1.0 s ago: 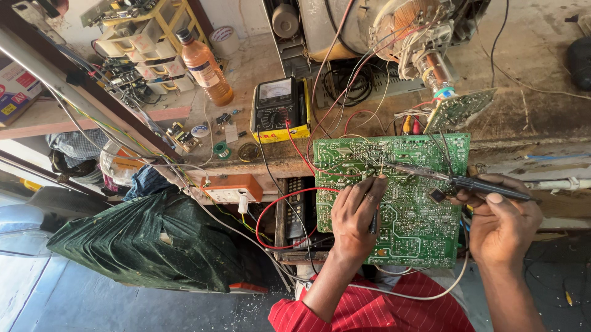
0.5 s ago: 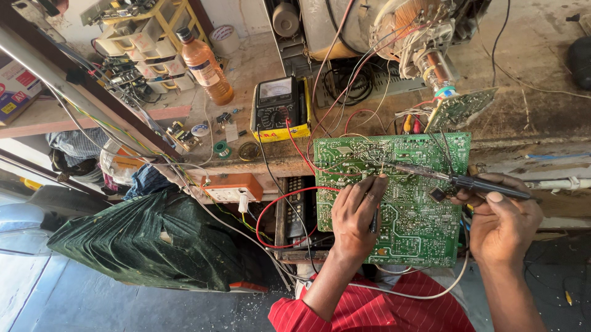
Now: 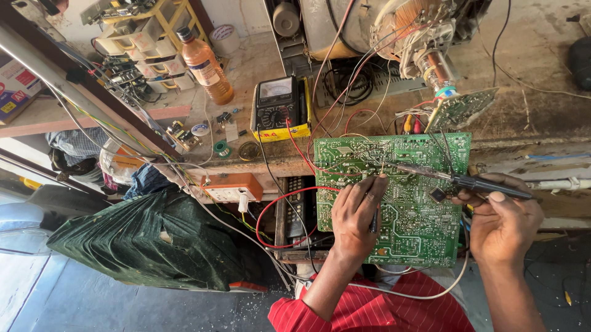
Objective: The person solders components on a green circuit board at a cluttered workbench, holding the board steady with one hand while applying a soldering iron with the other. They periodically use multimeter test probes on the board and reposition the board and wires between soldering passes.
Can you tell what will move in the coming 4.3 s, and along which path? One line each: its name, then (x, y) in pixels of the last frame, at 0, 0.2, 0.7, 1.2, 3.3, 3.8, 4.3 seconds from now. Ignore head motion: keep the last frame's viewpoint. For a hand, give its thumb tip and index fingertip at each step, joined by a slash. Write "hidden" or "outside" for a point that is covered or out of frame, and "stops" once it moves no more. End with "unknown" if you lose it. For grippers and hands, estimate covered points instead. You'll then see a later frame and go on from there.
black-handled soldering iron: (467, 182) (466, 182) (467, 182) (480, 184) hidden hidden hidden
red and black multimeter probes: (374, 221) (374, 221) (374, 222) (374, 221) (244, 151) (244, 151) (307, 224)
left hand: (376, 203)/(384, 175) (377, 203)/(384, 175) (377, 203)/(385, 175) (376, 203)/(384, 176) (254, 147)/(251, 153) (255, 146)/(252, 149) (318, 197)/(308, 200)
right hand: (495, 200)/(487, 187) (493, 201)/(486, 187) (494, 199)/(487, 186) (515, 202)/(501, 190) unknown

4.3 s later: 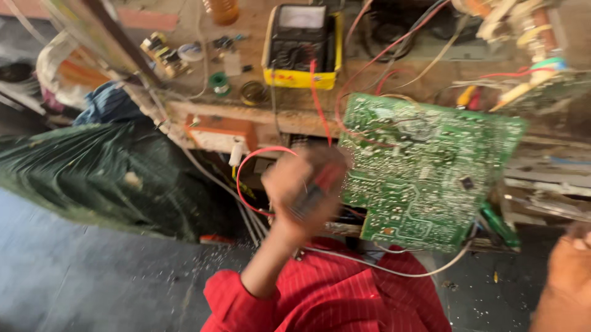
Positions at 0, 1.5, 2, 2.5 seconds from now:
red and black multimeter probes: (314, 191) (396, 213) (353, 269) (353, 269)
left hand: (336, 163)/(326, 165) (404, 194)/(415, 174) (310, 191)/(332, 160) (220, 67)/(210, 45)

